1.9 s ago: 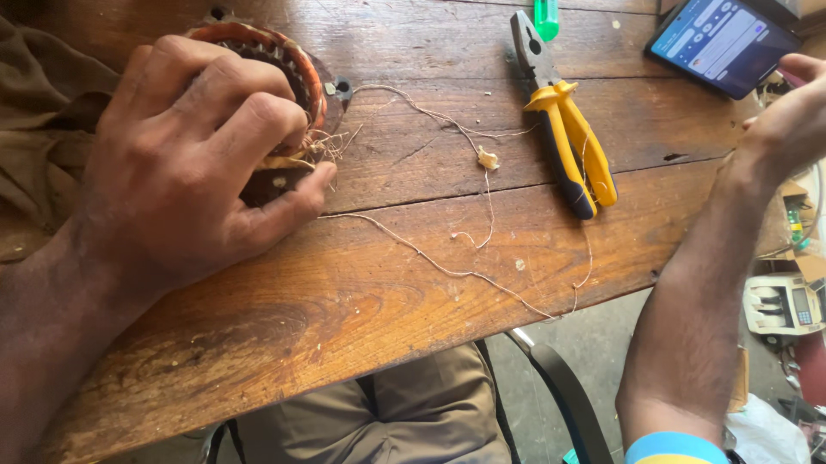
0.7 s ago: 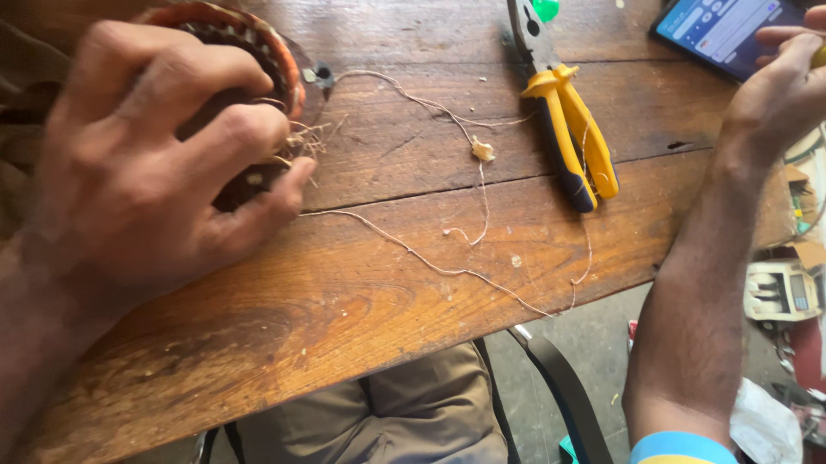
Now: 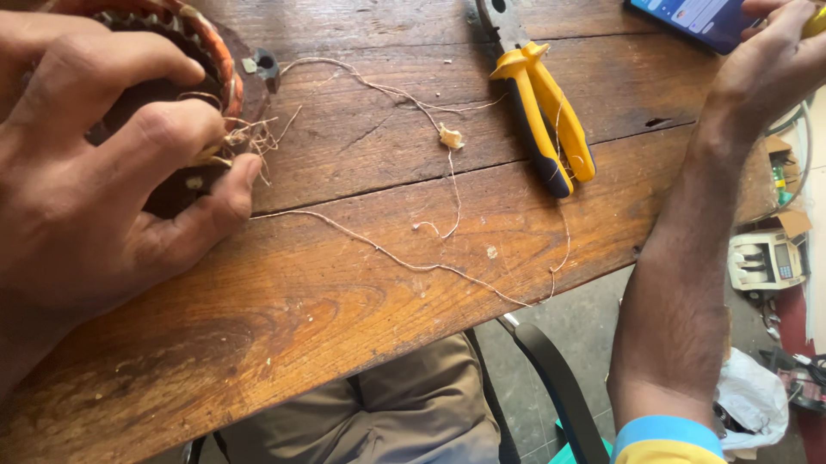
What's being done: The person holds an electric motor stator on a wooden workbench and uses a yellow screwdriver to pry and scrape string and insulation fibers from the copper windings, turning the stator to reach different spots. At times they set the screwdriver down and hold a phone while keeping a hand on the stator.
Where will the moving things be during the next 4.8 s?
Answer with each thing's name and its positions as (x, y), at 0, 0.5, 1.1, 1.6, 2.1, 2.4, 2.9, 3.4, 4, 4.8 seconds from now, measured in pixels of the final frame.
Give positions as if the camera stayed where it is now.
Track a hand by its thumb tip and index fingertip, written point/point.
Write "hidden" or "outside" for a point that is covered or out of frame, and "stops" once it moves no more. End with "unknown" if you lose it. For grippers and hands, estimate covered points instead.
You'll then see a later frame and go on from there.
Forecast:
motor stator with copper windings: (147, 93) (148, 88) (140, 93) (127, 85) (138, 82) (137, 83) (126, 87) (115, 50) stops
yellow screwdriver: (814, 23) (808, 23) (789, 21) (812, 25) (787, 18) (791, 23) (741, 7) (260, 125) (331, 177) (376, 106)
left hand: (250, 171)/(216, 137) (241, 172)/(215, 134) (247, 179)/(218, 139) (244, 167)/(203, 139) (242, 160)/(203, 132) (242, 164)/(202, 136) (256, 139)/(210, 113) (207, 152)/(148, 102) (228, 164)/(158, 90) (218, 155)/(155, 87)
right hand: (811, 6)/(763, 15) (794, 9)/(780, 9) (778, 8)/outside (786, 32)/(777, 20) (773, 10)/outside (784, 21)/(791, 11) outside (251, 122)/(258, 55) (307, 171)/(323, 148) (315, 85)/(391, 20)

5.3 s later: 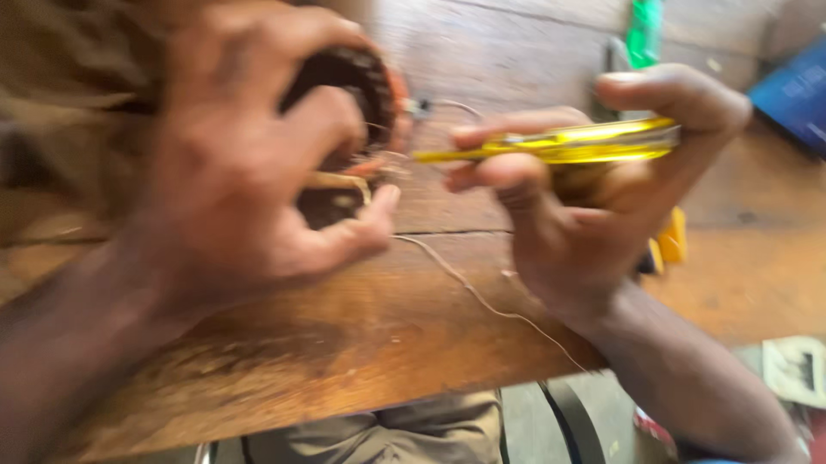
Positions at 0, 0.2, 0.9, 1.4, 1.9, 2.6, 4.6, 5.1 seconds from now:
yellow screwdriver: (549, 147) (533, 193) (573, 142) (593, 134) (534, 127) (512, 139) hidden hidden
left hand: (379, 193)/(341, 146) (381, 195)/(343, 165) (360, 199)/(343, 122) (354, 198)/(339, 117) (363, 198)/(339, 114) (369, 196)/(346, 115) (389, 249)/(380, 174) (394, 248)/(388, 175)
right hand: (492, 157)/(623, 76) (472, 220)/(617, 127) (513, 126)/(624, 100) (495, 111)/(591, 105) (534, 97)/(669, 53) (555, 100)/(639, 91) unknown

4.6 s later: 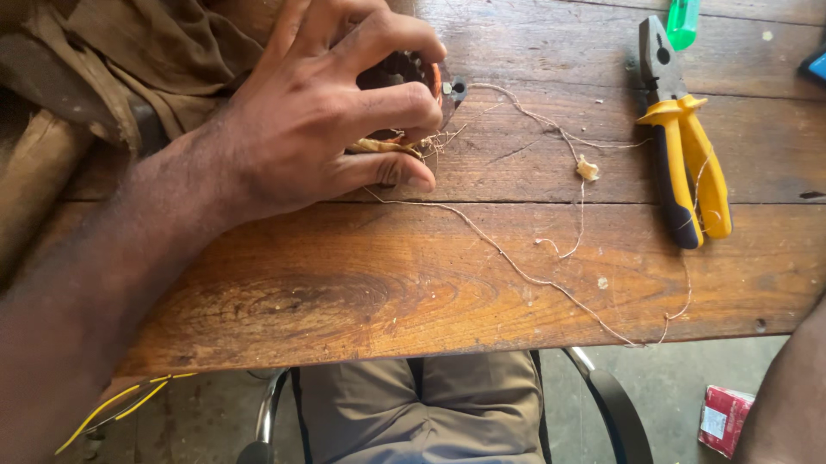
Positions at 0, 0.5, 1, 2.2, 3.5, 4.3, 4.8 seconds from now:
left hand: (425, 197)/(417, 135) (428, 196)/(423, 135) (405, 193)/(391, 143) (403, 197)/(386, 130) stops

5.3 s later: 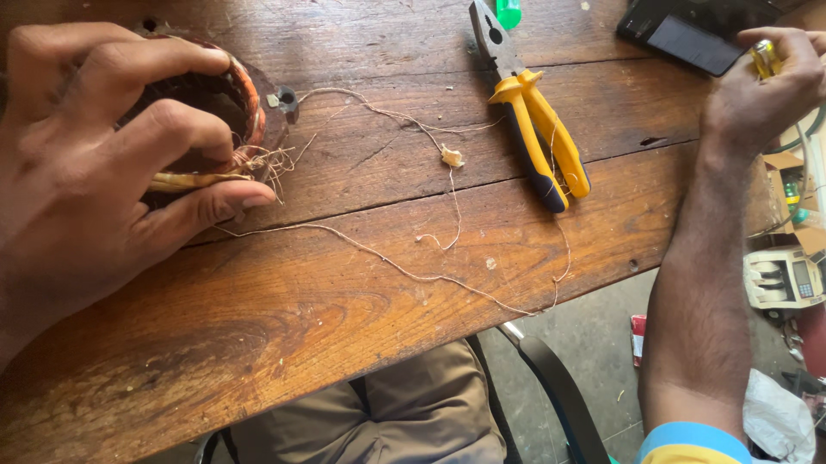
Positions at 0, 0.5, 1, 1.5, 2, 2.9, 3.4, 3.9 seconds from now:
yellow screwdriver: (764, 58) (768, 58) (769, 68) (775, 66) (760, 62) (764, 62) (721, 53) (739, 53)
right hand: (767, 61)/(747, 49) (766, 65)/(753, 47) (769, 67)/(756, 60) (775, 69)/(759, 55) (760, 77)/(744, 66) (759, 79)/(745, 66) (725, 55)/(712, 26) (744, 55)/(718, 38)

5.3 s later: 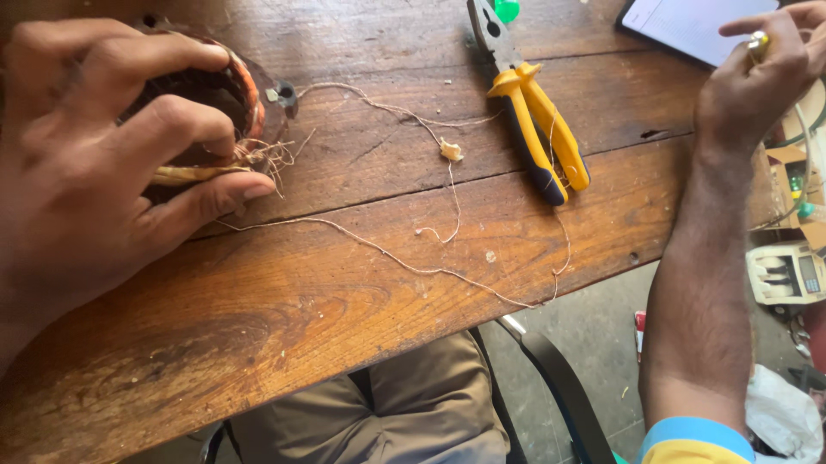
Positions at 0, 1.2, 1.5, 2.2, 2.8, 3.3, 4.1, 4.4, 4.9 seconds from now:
motor stator with copper windings: (182, 108) (169, 109) (179, 99) (181, 72) (163, 55) (195, 71) (198, 67) (196, 67) (205, 71)
yellow screwdriver: (756, 46) (661, 31) (396, 71) (337, 117) (365, 54) (392, 98) (363, 131) (377, 140) (372, 94)
left hand: (253, 205)/(209, 152) (262, 189)/(227, 145) (267, 178)/(233, 135) (256, 158)/(190, 98) (250, 150)/outside (266, 161)/(190, 33) (266, 155)/(197, 34) (263, 149)/(195, 33) (269, 157)/(203, 53)
right hand: (758, 47)/(724, 37) outside (405, 46)/(389, 45) (300, 123)/(322, 73) (320, 79)/outside (350, 110)/(395, 55) (321, 140)/(330, 80) (329, 147)/(350, 117) (320, 103)/(358, 61)

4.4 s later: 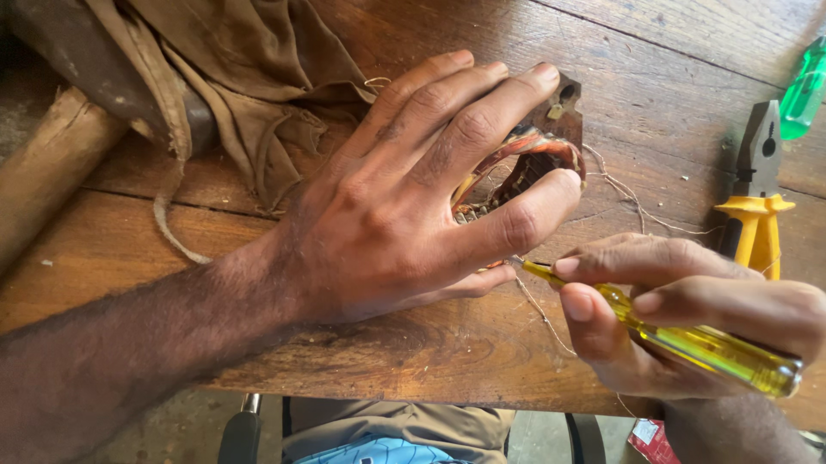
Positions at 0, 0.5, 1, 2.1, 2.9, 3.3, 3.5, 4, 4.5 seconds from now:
motor stator with copper windings: (516, 175) (518, 178) (516, 179) (515, 172) (522, 179) (514, 181) (512, 180) (476, 152) (484, 163)
yellow screwdriver: (652, 326) (665, 272) (644, 288) (639, 323) (645, 332) (639, 279) (646, 278) (675, 238) (640, 314)
left hand: (517, 252)/(566, 185) (515, 258)/(553, 195) (518, 264)/(556, 192) (517, 232)/(541, 198) (509, 218)/(550, 202) (499, 265)/(535, 205) (502, 264)/(535, 203) (491, 249)/(506, 102) (470, 256)/(512, 139)
right hand: (579, 281)/(639, 294) (597, 241)/(665, 229) (577, 244)/(633, 239) (555, 268)/(613, 281) (558, 282)/(605, 295) (579, 256)/(637, 271) (583, 256)/(636, 255) (629, 252)/(688, 204) (623, 301)/(597, 237)

